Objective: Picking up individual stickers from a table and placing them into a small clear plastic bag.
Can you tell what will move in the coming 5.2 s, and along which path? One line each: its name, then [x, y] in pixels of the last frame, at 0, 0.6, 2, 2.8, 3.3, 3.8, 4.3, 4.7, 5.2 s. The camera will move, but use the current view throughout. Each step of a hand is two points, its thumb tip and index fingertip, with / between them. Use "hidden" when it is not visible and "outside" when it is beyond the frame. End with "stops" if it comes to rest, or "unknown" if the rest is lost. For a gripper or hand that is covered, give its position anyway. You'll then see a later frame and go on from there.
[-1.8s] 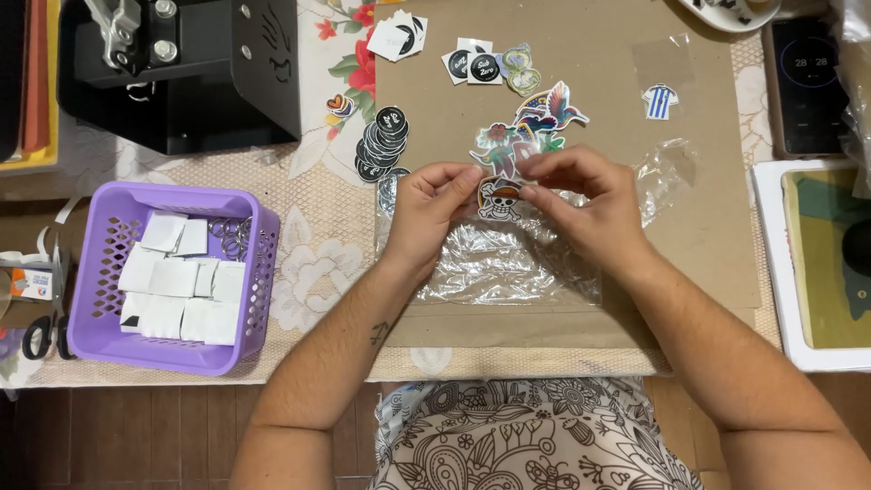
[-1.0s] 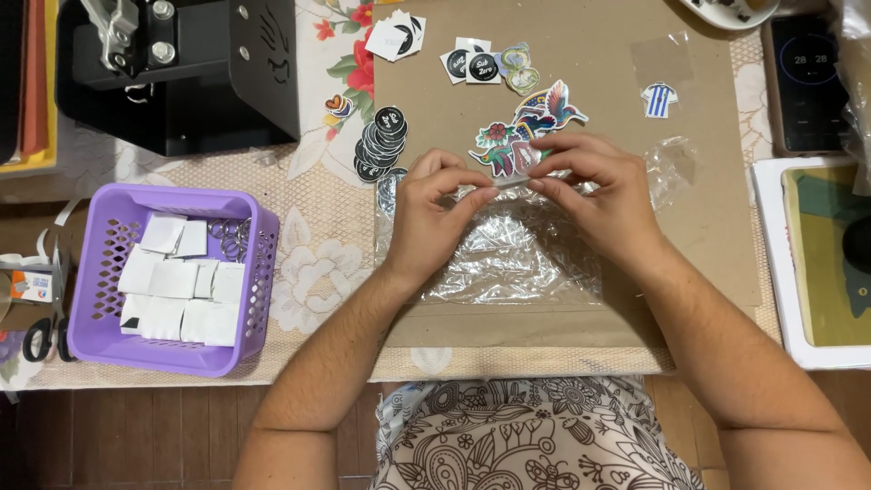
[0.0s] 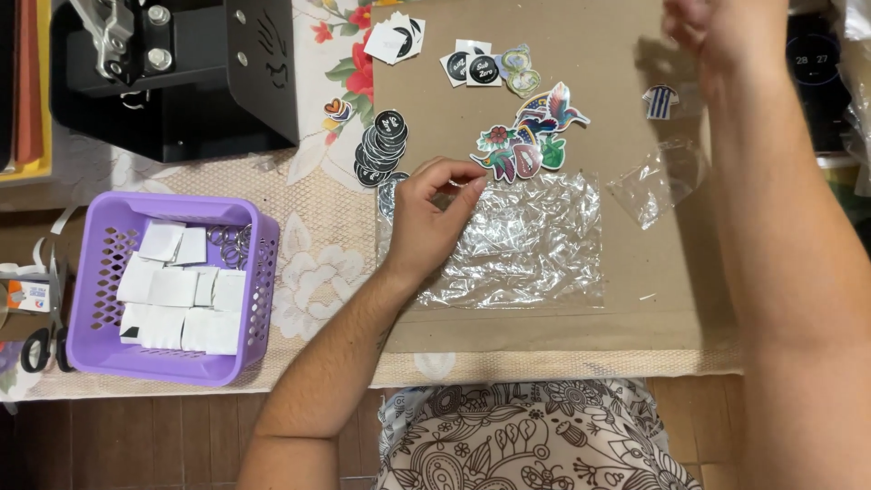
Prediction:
small clear plastic bag: [656, 184] [666, 183] [487, 172] [475, 196] [471, 191] [465, 191] stops
hummingbird sticker: [563, 106] [563, 106] [555, 109] [509, 144] [494, 168] [494, 152] [491, 151] [486, 174] [478, 180]
left hand: [483, 181]/[485, 176] [516, 254]/[521, 206] [462, 164]/[476, 158] [476, 184]/[476, 173] [474, 180]/[472, 167] [457, 169]/[465, 162] [454, 167]/[459, 158] [452, 165]/[462, 159] [461, 170]/[464, 160]
right hand: outside [680, 162]/[694, 147] [572, 111]/[578, 109] [533, 127]/[551, 126] [519, 157]/[515, 147] [509, 138]/[511, 130] [514, 140]/[509, 142] [504, 168]/[505, 164] [484, 205]/[487, 166]

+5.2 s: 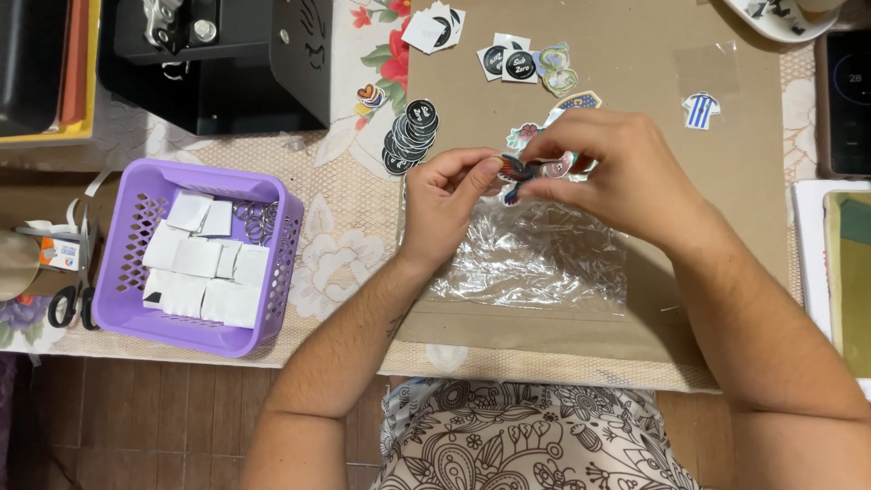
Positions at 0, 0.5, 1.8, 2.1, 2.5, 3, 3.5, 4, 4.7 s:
small clear plastic bag: [509, 180] [513, 177] [519, 160] [514, 165] [512, 161] [515, 151] [511, 147] [503, 143] [500, 140]
hummingbird sticker: [516, 174] [509, 177] [512, 166] [502, 173] [494, 175] [491, 174] [481, 168] stops
green floral and maroon stickers: [535, 150] [535, 150] [535, 150] [535, 150] [535, 150] [532, 145] [542, 140] [524, 149] [548, 79]
left hand: [497, 164]/[499, 154] [515, 181]/[513, 158] [515, 185]/[514, 162] [513, 186]/[510, 162] [516, 185]/[510, 162] [507, 166]/[504, 149] [491, 163]/[489, 147] [485, 158]/[482, 144] [487, 156]/[486, 144]
right hand: [518, 201]/[525, 161] [527, 173]/[525, 161] [535, 170]/[538, 154] [525, 181]/[524, 171] [525, 185]/[518, 175] [548, 178]/[562, 142] [573, 143]/[577, 122] [519, 161]/[523, 120] [549, 78]/[564, 58]

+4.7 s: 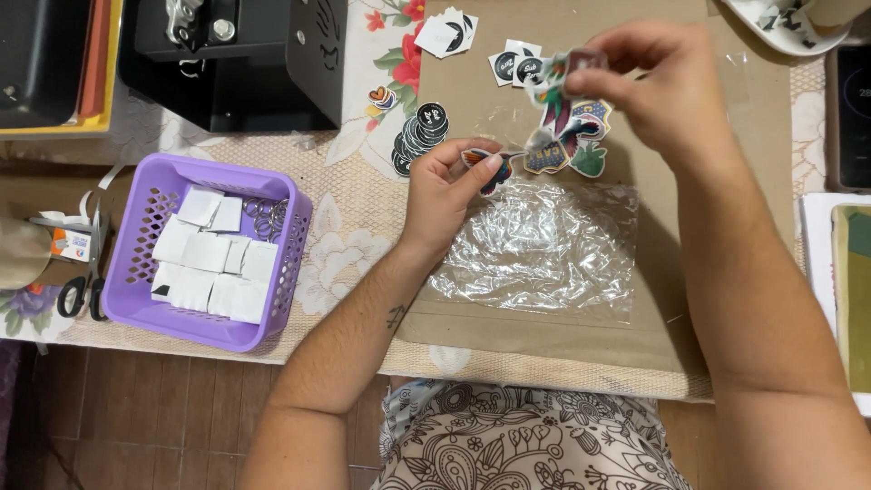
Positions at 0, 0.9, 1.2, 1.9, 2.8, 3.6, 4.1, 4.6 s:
small clear plastic bag: [512, 144] [506, 141] [502, 139] [498, 131] [503, 145] [546, 111] [533, 95] [525, 111]
hummingbird sticker: [489, 169] [483, 163] [481, 161] [479, 156] [488, 170] [530, 144] [518, 106] [504, 128]
green floral and maroon stickers: [563, 84] [555, 71] [533, 90] [539, 92] [532, 125] [601, 80] [577, 67] [555, 96]
left hand: [498, 160]/[497, 148] [492, 155]/[490, 139] [489, 155]/[487, 140] [485, 152]/[481, 133] [498, 134]/[507, 121] [573, 97]/[582, 76] [510, 142]/[505, 91] [495, 150]/[499, 119]
right hand: [562, 84]/[578, 65] [562, 65]/[593, 58] [541, 82]/[563, 82] [545, 90]/[569, 83] [537, 117]/[566, 109] [599, 86]/[630, 66] [576, 78]/[623, 36] [557, 114]/[580, 86]

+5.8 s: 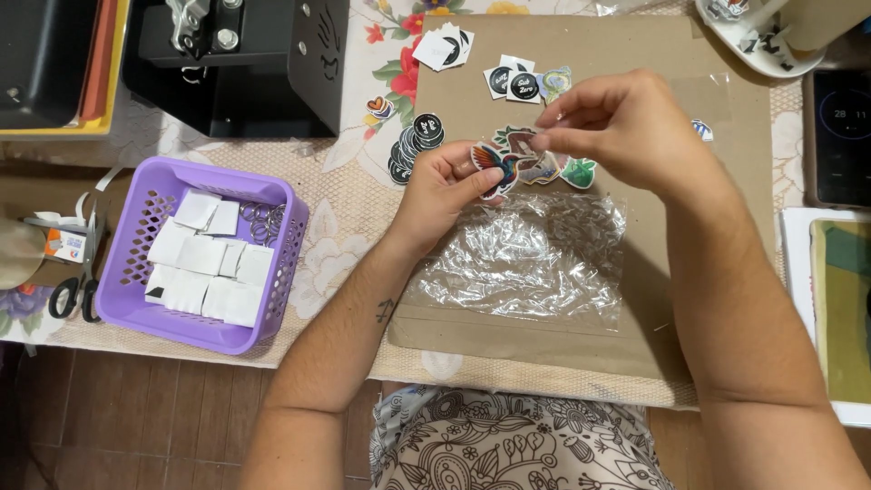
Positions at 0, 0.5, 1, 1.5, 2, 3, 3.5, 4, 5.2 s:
small clear plastic bag: [506, 155] [505, 162] [490, 148] [470, 140] [463, 136] [478, 151] [497, 175] [491, 169] [476, 176]
hummingbird sticker: [495, 167] [494, 174] [481, 161] [467, 152] [458, 147] [475, 161] [508, 186] [496, 181] [474, 193]
green floral and maroon stickers: [519, 144] [507, 152] [491, 142] [473, 130] [466, 124] [472, 143] [494, 173] hidden hidden
blue and yellow CABJ crest sticker: [539, 169] [539, 169] [530, 160] [544, 75] [509, 97] [502, 121] [502, 129] [499, 140] [476, 177]
left hand: [501, 174]/[506, 157] [506, 179]/[508, 161] [493, 165]/[488, 143] [478, 153]/[475, 134] [470, 146]/[464, 127] [488, 168]/[481, 132] [497, 173]/[491, 129] [477, 149]/[479, 136] [468, 144]/[474, 135]
right hand: [534, 145]/[540, 132] [527, 154]/[532, 133] [531, 182]/[538, 138] [583, 75]/[593, 76] [533, 95]/[542, 106] [525, 105]/[530, 103] [520, 110]/[528, 107] [516, 131]/[520, 126] [524, 152]/[539, 127]

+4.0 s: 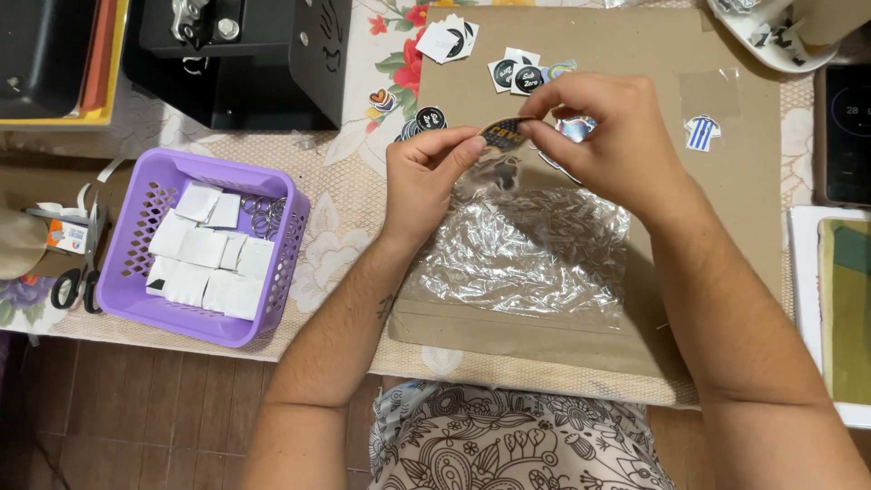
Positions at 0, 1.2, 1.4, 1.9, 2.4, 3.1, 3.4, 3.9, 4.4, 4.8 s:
small clear plastic bag: [495, 163] [481, 170] [487, 168] [494, 162] [495, 167] [484, 152] [484, 151] [481, 151] [483, 153] [484, 160]
hummingbird sticker: [501, 176] [478, 188] [481, 184] [485, 184] [489, 184] hidden hidden hidden hidden [478, 177]
blue and yellow CABJ crest sticker: [505, 133] [481, 172] [487, 170] hidden hidden hidden hidden hidden hidden hidden
maroon oval sticker: hidden [533, 133] [535, 135] [533, 138] [540, 130] [503, 131] [506, 123] [502, 130] [495, 137] hidden
right hand: [522, 124]/[526, 120] [530, 146]/[545, 122] [535, 146]/[543, 127] [528, 160]/[538, 132] [523, 155]/[535, 124] [512, 126]/[532, 114] [513, 119]/[530, 116] [513, 121]/[520, 128] [513, 123]/[517, 135] [498, 161]/[510, 135]

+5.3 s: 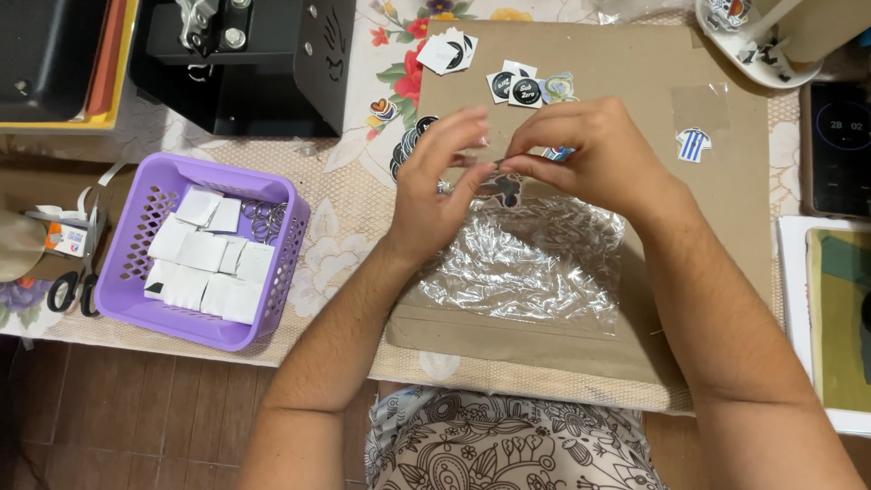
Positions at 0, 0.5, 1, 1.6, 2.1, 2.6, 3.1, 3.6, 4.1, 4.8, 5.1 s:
small clear plastic bag: [495, 180] [509, 173] [497, 174] [493, 171] [496, 174] [493, 170] [495, 176] [500, 179] [501, 179] [499, 191] [499, 198]
hummingbird sticker: [558, 152] [558, 152] [567, 145] [570, 138] [520, 137] [519, 146] [510, 149] [525, 157] [519, 163] [510, 182] [499, 201]
left hand: [490, 162]/[488, 129] [477, 157]/[477, 164] [490, 162]/[478, 165] [502, 175]/[490, 173] [507, 186]/[498, 178] [507, 183]/[496, 175] [510, 187]/[501, 182] [508, 183]/[499, 176] [502, 179]/[496, 174] [498, 180]/[486, 169] [499, 179]/[495, 164]
right hand: [501, 173]/[512, 164] [540, 133]/[534, 103] [556, 171]/[564, 130] [585, 128]/[586, 128] [536, 135]/[540, 123] [538, 156]/[523, 101] [522, 158]/[511, 126] [539, 145]/[538, 138] [544, 153]/[545, 157] [545, 174]/[536, 173] [520, 182]/[514, 175]

